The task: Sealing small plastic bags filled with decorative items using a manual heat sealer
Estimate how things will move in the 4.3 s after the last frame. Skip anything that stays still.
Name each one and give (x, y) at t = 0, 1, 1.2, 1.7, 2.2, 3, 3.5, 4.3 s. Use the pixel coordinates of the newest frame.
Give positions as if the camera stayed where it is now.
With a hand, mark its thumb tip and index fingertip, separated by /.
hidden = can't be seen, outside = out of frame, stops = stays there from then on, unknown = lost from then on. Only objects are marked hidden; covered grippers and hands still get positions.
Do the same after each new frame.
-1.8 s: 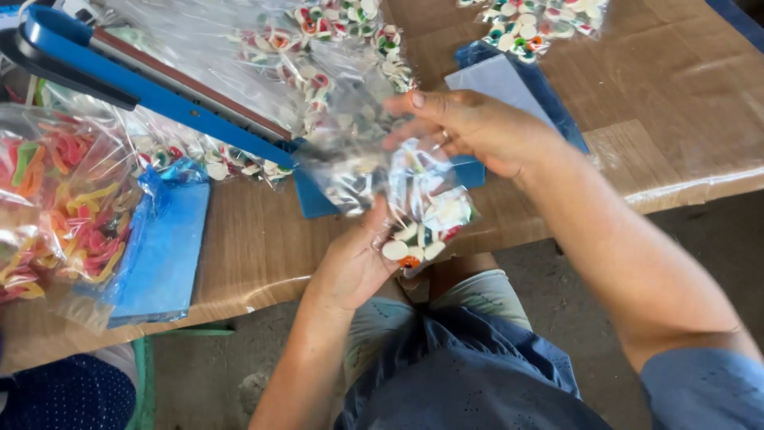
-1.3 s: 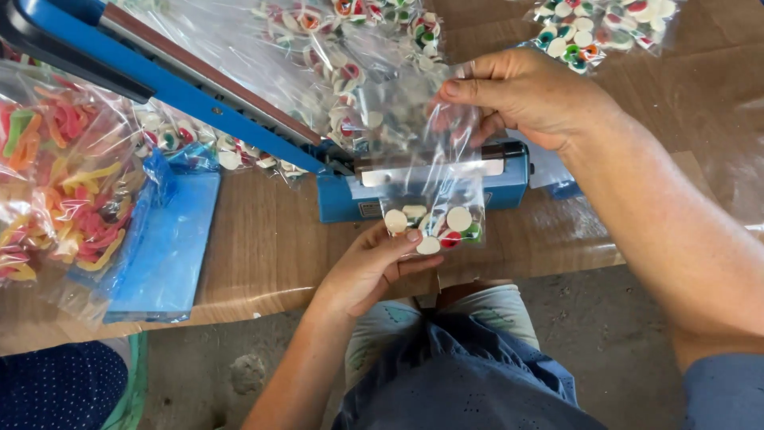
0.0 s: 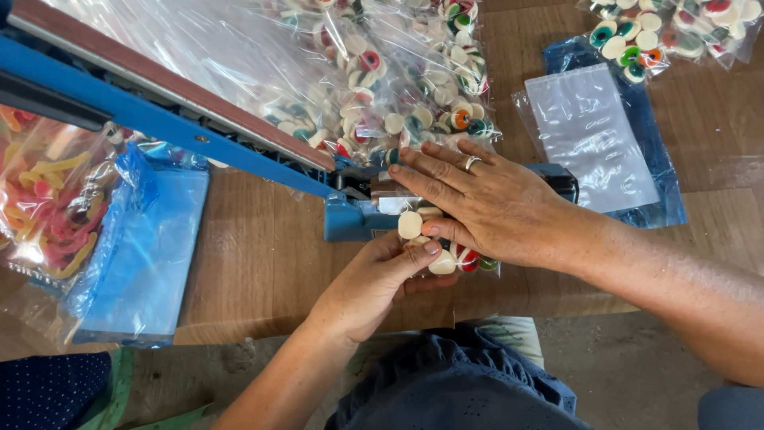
blue heat sealer with hinged lever arm: (155, 107) (155, 107) (155, 107) (414, 93) (456, 159) (447, 171) (442, 171) (439, 174)
left hand: (436, 244)/(451, 238) (435, 245)/(444, 245) (428, 245)/(437, 245) (429, 243)/(438, 245) (430, 245)/(441, 248) (429, 249)/(438, 250) (429, 248)/(439, 249) (431, 249)/(438, 238)
right hand: (424, 231)/(395, 169) (156, 72)/outside (192, 62)/outside outside (513, 182)/(471, 141) (512, 193)/(479, 157) (511, 192)/(480, 164) (509, 192)/(481, 165)

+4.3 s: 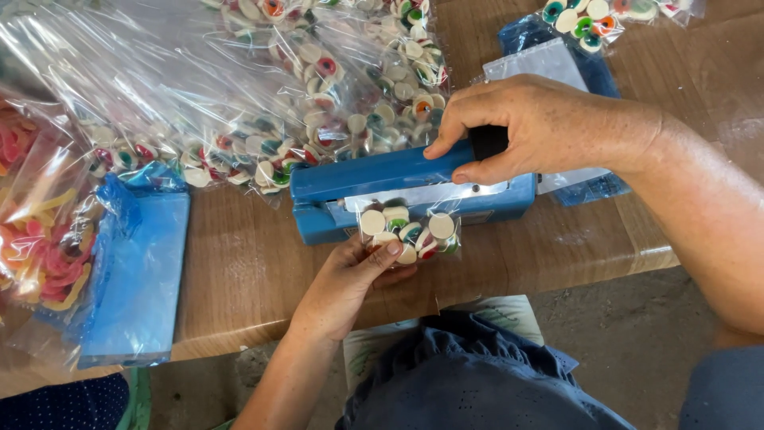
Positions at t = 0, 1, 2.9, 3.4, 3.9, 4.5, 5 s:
blue heat sealer with hinged lever arm: (400, 170) (399, 173) (130, 109) (98, 140) stops
small clear bag of eyeball candies: (408, 222) (409, 225) (427, 211) (407, 223) (417, 215) (423, 212) (416, 198)
left hand: (398, 243)/(408, 232) (389, 232)/(404, 229) (400, 241)/(414, 234) (401, 248)/(416, 232) (398, 246)/(410, 249) (405, 252)/(411, 247) (401, 253)/(411, 239)
right hand: (461, 179)/(431, 156) (464, 181)/(440, 158) (22, 98)/outside (370, 232)/(358, 186) (478, 190)/(470, 163) (383, 108)/(373, 104) (381, 115)/(387, 116)

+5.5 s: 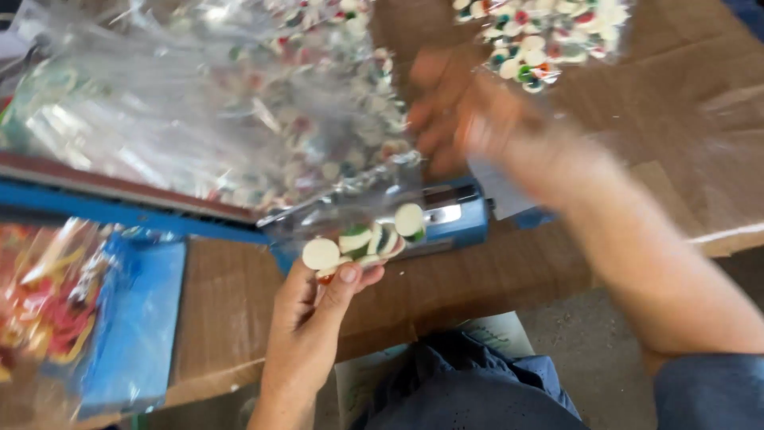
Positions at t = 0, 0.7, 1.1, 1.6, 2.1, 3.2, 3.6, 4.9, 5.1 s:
small clear bag of eyeball candies: (356, 215) (476, 133) (534, 14) (543, 19) stops
small clear bag of eyeball candies: hidden hidden hidden (240, 76) (257, 46) (391, 146) (384, 171) (362, 196) (361, 216)
left hand: (358, 271)/(359, 238) (481, 247)/(452, 185) (363, 290)/(358, 261) (354, 287)/(359, 266) (339, 302)/(356, 277) (372, 227)/(370, 193) (364, 233)/(361, 201) (390, 254)/(381, 217) (366, 234)/(394, 200)
right hand: (456, 130)/(395, 95) (511, 112)/(505, 107) (513, 2)/outside (262, 78)/(265, 64) outside/(266, 2) (400, 228)/(405, 157) (401, 224)/(400, 167) (426, 174)/(422, 203) (406, 181)/(410, 191)

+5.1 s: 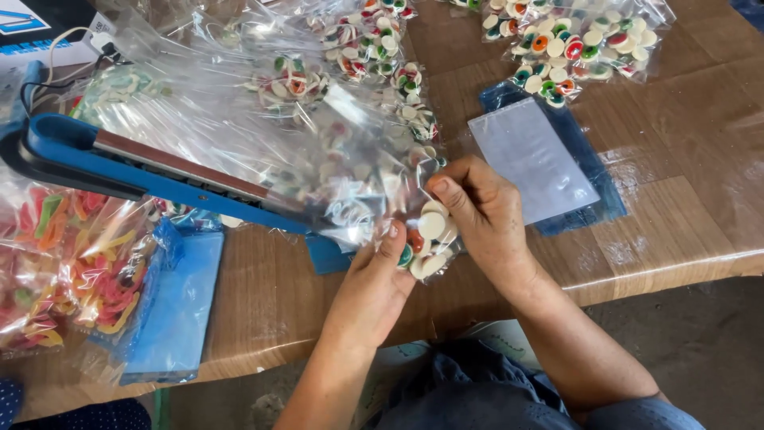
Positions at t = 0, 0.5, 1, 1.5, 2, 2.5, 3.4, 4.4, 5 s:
small clear bag of eyeball candies: (394, 209) (395, 212) (377, 224) (372, 223) (363, 230) (342, 239) (346, 275) (314, 370) (342, 351)
left hand: (399, 225)/(424, 197) (379, 220)/(408, 182) (390, 223)/(408, 178) (404, 228)/(408, 178) (353, 229)/(366, 176) (345, 237)/(370, 184) (359, 278)/(375, 224) (327, 372)/(342, 314) (347, 353)/(367, 301)
right hand: (438, 179)/(440, 189) (446, 150)/(440, 130) (413, 215)/(414, 159) (419, 216)/(413, 164) (408, 238)/(411, 157) (375, 247)/(377, 167) (380, 295)/(381, 216) (347, 401)/(345, 312) (359, 375)/(364, 293)

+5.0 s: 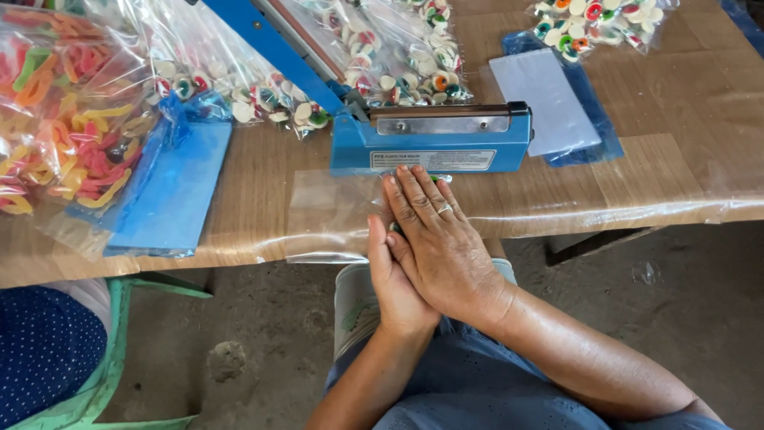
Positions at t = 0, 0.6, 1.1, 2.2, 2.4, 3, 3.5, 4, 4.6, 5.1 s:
small clear bag of eyeball candies: (372, 215) (439, 239) (450, 196) (437, 146) (436, 147) (426, 142) (426, 144) (427, 144) (428, 145) (433, 140)
left hand: (374, 222)/(396, 181) (426, 207)/(466, 200) (437, 214)/(462, 207) (430, 156)/(447, 162) (429, 160)/(447, 165) (427, 151)/(446, 163) stops
right hand: (396, 223)/(406, 154) (434, 146)/(415, 168) (446, 99)/(434, 113) (407, 125)/(378, 104) (407, 125)/(378, 102) (428, 175)/(393, 121) (426, 175)/(394, 125) (427, 173)/(395, 125) (429, 173)/(394, 126) (438, 106)/(396, 102)

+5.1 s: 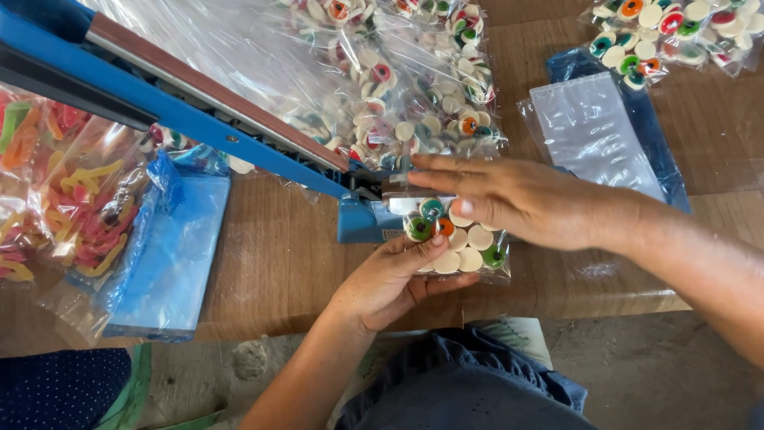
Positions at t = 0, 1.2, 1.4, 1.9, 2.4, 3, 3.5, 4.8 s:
small clear bag of eyeball candies: (454, 225) (454, 220) (453, 214) (456, 218) (457, 221) (453, 219) (454, 204) (433, 171)
left hand: (444, 238)/(469, 231) (442, 238)/(465, 231) (440, 235)/(464, 231) (444, 238)/(469, 234) (447, 235)/(467, 239) (443, 233)/(462, 238) (441, 241)/(464, 237) (480, 260)/(483, 207)
right hand: (460, 207)/(410, 176) (418, 184)/(393, 157) (353, 118)/(327, 94) (417, 190)/(416, 187) (414, 176)/(413, 170) (414, 166)/(407, 165) (456, 116)/(456, 119) (483, 142)/(477, 131)

